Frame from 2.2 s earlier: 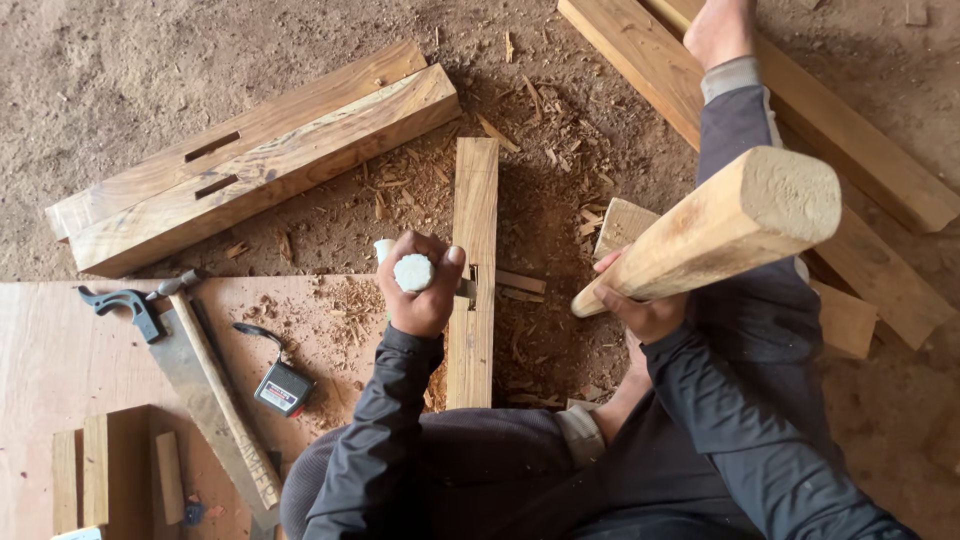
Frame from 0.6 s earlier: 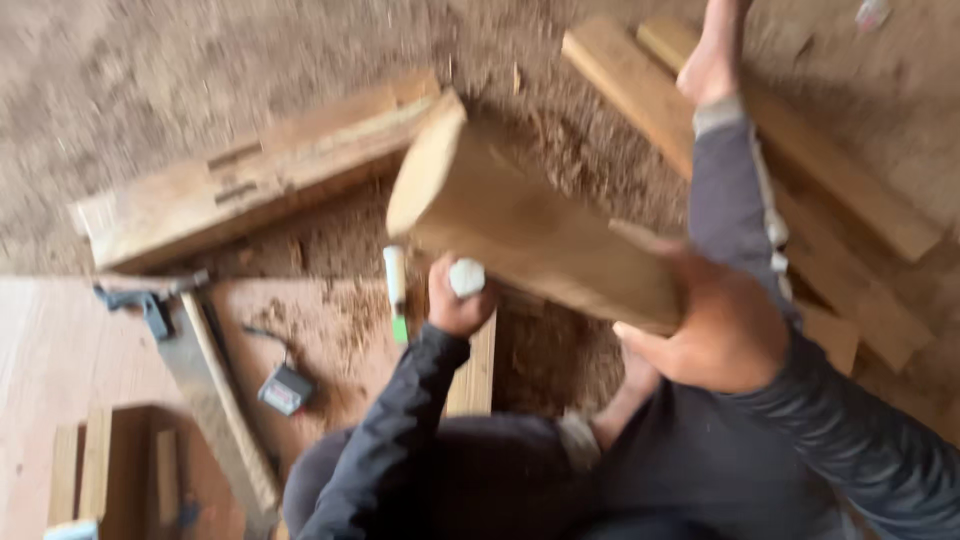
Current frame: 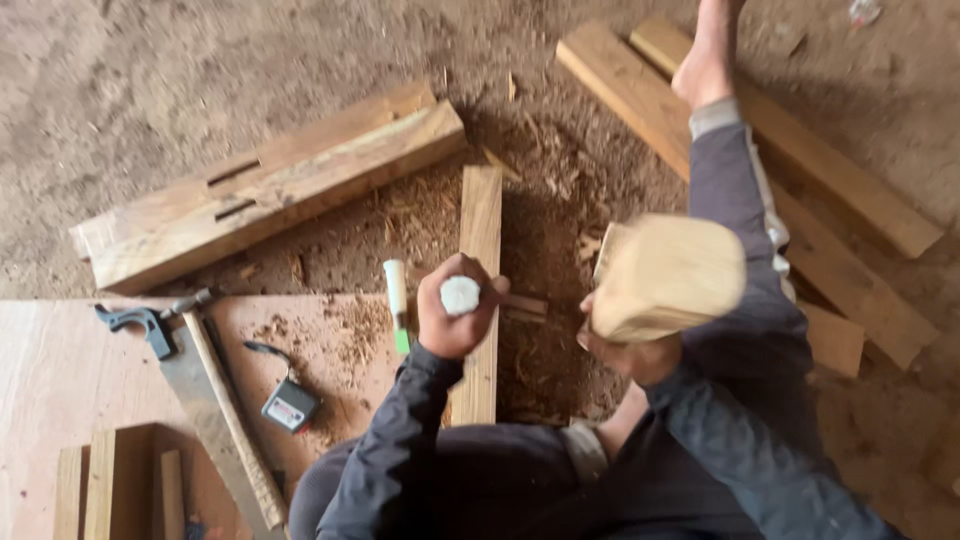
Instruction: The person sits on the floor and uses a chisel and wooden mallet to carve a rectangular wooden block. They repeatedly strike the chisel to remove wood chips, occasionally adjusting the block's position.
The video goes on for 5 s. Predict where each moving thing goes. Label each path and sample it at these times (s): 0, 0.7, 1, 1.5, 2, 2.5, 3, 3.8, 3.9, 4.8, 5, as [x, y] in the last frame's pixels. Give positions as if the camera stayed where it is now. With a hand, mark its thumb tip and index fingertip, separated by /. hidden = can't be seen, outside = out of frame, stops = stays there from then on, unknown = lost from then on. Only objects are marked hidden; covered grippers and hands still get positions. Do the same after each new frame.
wooden mallet: [665, 280] [679, 253] [683, 251] [771, 207] [545, 236] [607, 220] [594, 228] [527, 304] [547, 294] [632, 263] [616, 261]
white-handled chisel: [459, 295] [437, 289] [452, 290] [479, 295] [484, 292] [489, 294] [489, 281] hidden hidden [458, 282] [480, 278]
left hand: [481, 273]/[471, 280] [477, 272]/[459, 283] [493, 277]/[473, 289] [517, 289]/[495, 295] [511, 294]/[501, 290] [514, 297]/[504, 291] [506, 291]/[503, 280] [503, 267]/[496, 251] [510, 269]/[502, 260] [498, 270]/[479, 279] [513, 270]/[496, 279]
right hand: [582, 333]/[600, 293] [583, 313]/[595, 286] [583, 314]/[596, 289] [645, 343]/[650, 290] [635, 368]/[647, 276] [650, 387]/[645, 349] [611, 382]/[617, 318] [614, 383]/[624, 325] [615, 393]/[631, 327] [636, 384]/[669, 322] [636, 380]/[668, 322]

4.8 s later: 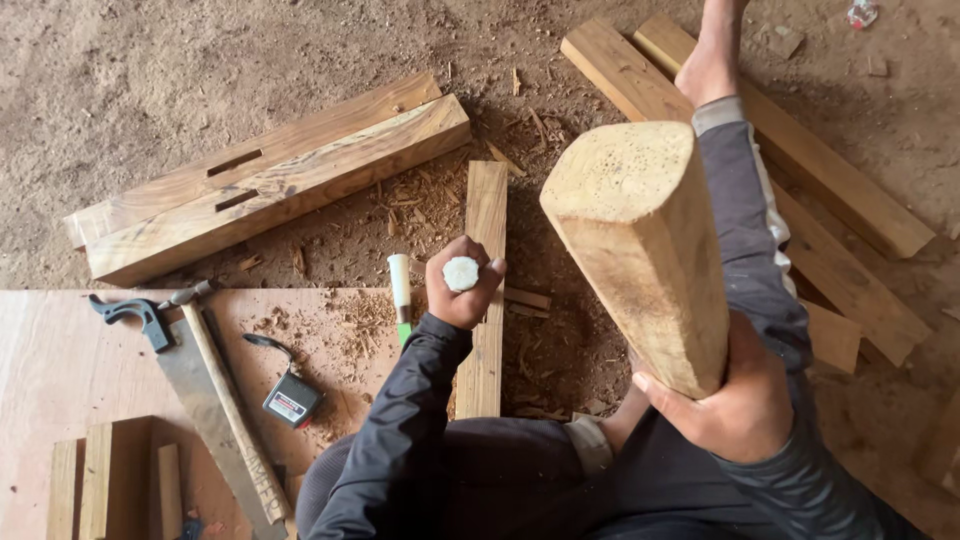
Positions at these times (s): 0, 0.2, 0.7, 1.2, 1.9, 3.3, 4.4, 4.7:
wooden mallet: [642, 255] [625, 253] [539, 266] [560, 254] [675, 237] [636, 270] [643, 251] [681, 257]
white-handled chisel: [461, 274] [482, 271] [483, 284] [495, 273] [437, 269] [490, 268] [503, 279] [435, 295]
left hand: [501, 263]/[482, 271] [516, 263]/[498, 272] [501, 269]/[504, 249] [512, 289]/[509, 268] [477, 252]/[459, 269] [522, 259]/[503, 268] [532, 266]/[518, 268] [481, 268]/[464, 286]
right hand: [645, 376]/[678, 314] [644, 372]/[677, 314] [627, 326]/[631, 274] [643, 351]/[663, 300] [652, 361]/[687, 301] [645, 381]/[678, 312] [656, 365]/[684, 301] [661, 369]/[685, 308]

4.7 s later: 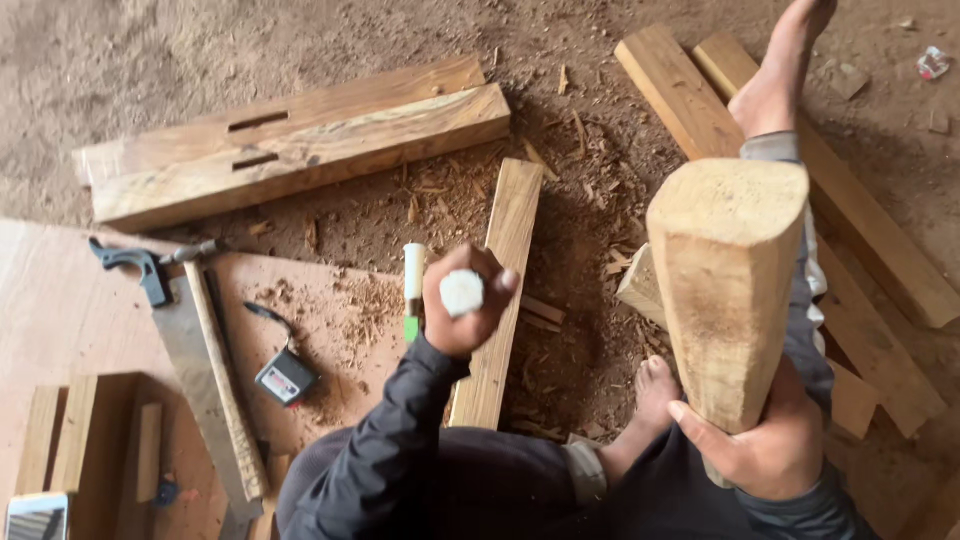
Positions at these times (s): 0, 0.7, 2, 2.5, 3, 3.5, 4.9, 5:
wooden mallet: [725, 293] [684, 303] [565, 304] [683, 313] [677, 309] [581, 296] [726, 263] [727, 261]
white-handled chisel: [462, 293] [510, 280] hidden [498, 259] [514, 263] hidden [421, 209] [430, 206]
left hand: [515, 272]/[493, 288] [546, 281]/[524, 286] [533, 300]/[542, 287] [541, 251]/[520, 262] [552, 260]/[528, 266] [558, 285]/[558, 259] [449, 204]/[424, 197] [452, 209]/[435, 201]
right hand: [686, 404]/[720, 345] [667, 418]/[700, 355] [636, 403]/[664, 336] [674, 430]/[709, 364] [663, 432]/[702, 366] [638, 380]/[676, 312] [640, 309]/[659, 276] [632, 308]/[649, 278]

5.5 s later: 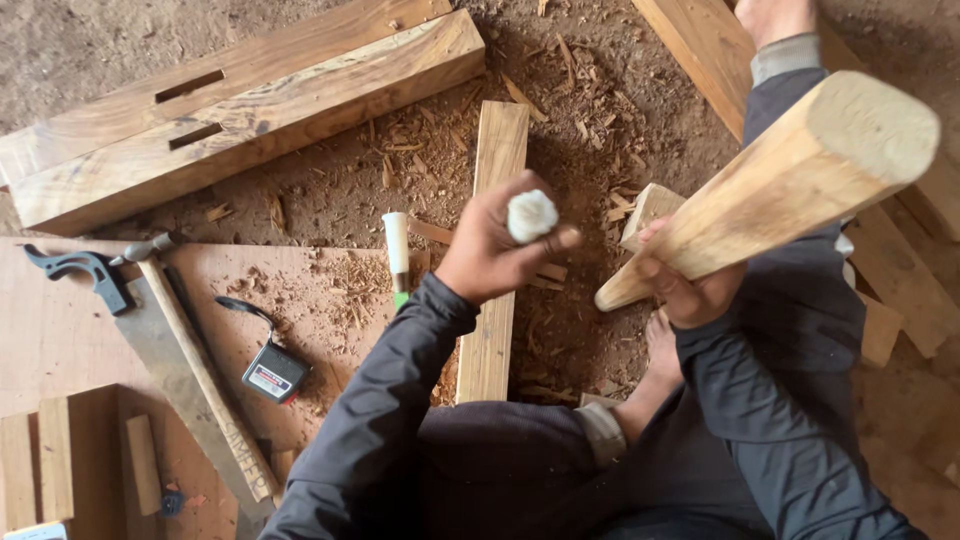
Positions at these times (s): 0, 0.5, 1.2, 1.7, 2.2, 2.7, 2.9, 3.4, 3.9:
wooden mallet: [773, 192] [790, 185] [781, 182] [788, 175] [788, 168] [787, 173] [782, 169] [779, 174] [857, 238]
white-handled chisel: [530, 218] [559, 238] [569, 255] [556, 217] [561, 215] [571, 199] [555, 220] [525, 238] [521, 242]
left hand: [574, 234]/[550, 217] [600, 266]/[569, 251] [600, 284]/[577, 269] [591, 242]/[575, 235] [590, 236]/[576, 224] [593, 223]/[591, 195] [582, 236]/[573, 216] [555, 253]/[535, 248] [553, 255]/[531, 248]
right hand: [649, 256]/[666, 226] [658, 245]/[694, 216] [672, 241]/[698, 212] [653, 252]/[684, 222] [639, 256]/[655, 235] [637, 261]/[661, 233] [638, 258]/[661, 229] [642, 275]/[651, 252] [750, 357]/[817, 248]

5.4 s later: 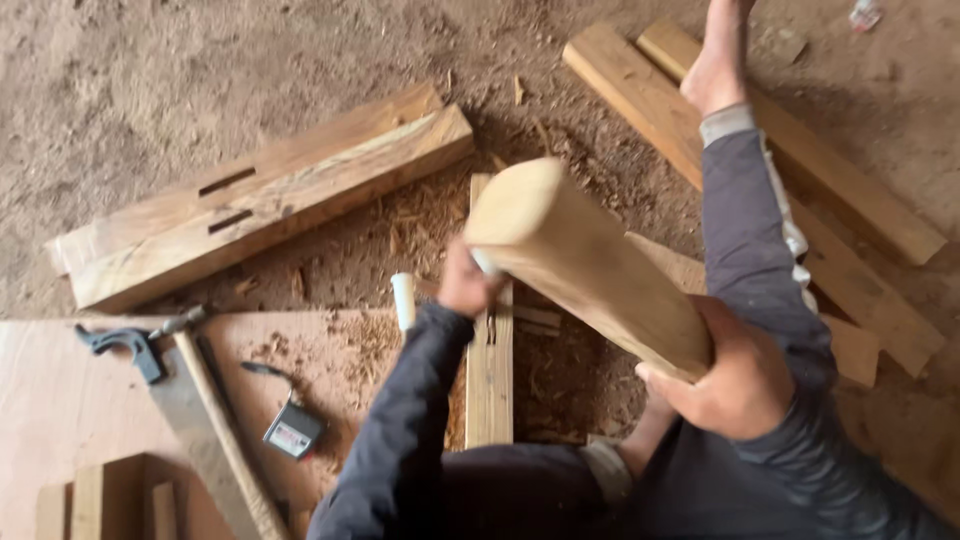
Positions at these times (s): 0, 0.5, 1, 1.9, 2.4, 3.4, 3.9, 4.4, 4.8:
wooden mallet: [585, 267] [764, 272] [755, 273] [745, 273] [755, 290] [557, 304] [587, 250] [767, 290] [754, 287]
white-handled chisel: [485, 261] [512, 274] [535, 275] [541, 283] [539, 297] [487, 323] [477, 257] [524, 286] [537, 283]
left hand: [520, 263]/[528, 244] [548, 285]/[531, 283] [564, 287]/[546, 283] [569, 295]/[551, 283] [563, 313]/[549, 298] [515, 311]/[515, 275] [519, 285]/[509, 272] [553, 297]/[543, 290] [567, 294]/[551, 285]
right hand: [661, 370]/[680, 319] [644, 329]/[664, 284] [643, 324]/[665, 279] [638, 324]/[662, 279] [652, 344]/[685, 289] [624, 352]/[630, 286] [635, 355]/[650, 306] [638, 328]/[661, 288] [642, 322]/[666, 280]

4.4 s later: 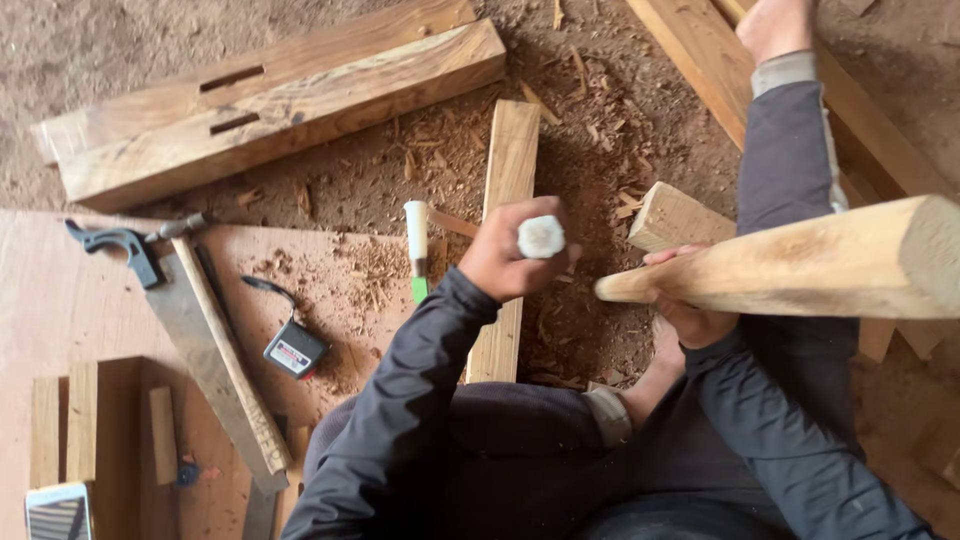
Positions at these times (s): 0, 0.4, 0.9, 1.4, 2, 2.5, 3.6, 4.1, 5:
wooden mallet: [795, 267] [782, 262] [769, 264] [779, 222] [563, 249] [587, 213] [745, 236] [742, 234] [577, 228]
white-handled chisel: [540, 237] [552, 236] [553, 230] [543, 247] [488, 263] [497, 242] [542, 225] [545, 219] [508, 249]
left hand: [569, 252]/[560, 243] [583, 251]/[567, 239] [581, 246]/[572, 227] [573, 263]/[560, 242] [522, 267]/[522, 245] [523, 245]/[515, 238] [573, 237]/[553, 228] [572, 241]/[566, 216] [532, 256]/[540, 228]
right hand: [650, 293]/[680, 255] [655, 288]/[688, 247] [658, 287]/[689, 247] [643, 286]/[659, 259] [645, 326]/[657, 257] [646, 326]/[666, 264] [640, 280]/[663, 245] [639, 280]/[664, 241] [644, 314]/[667, 240]

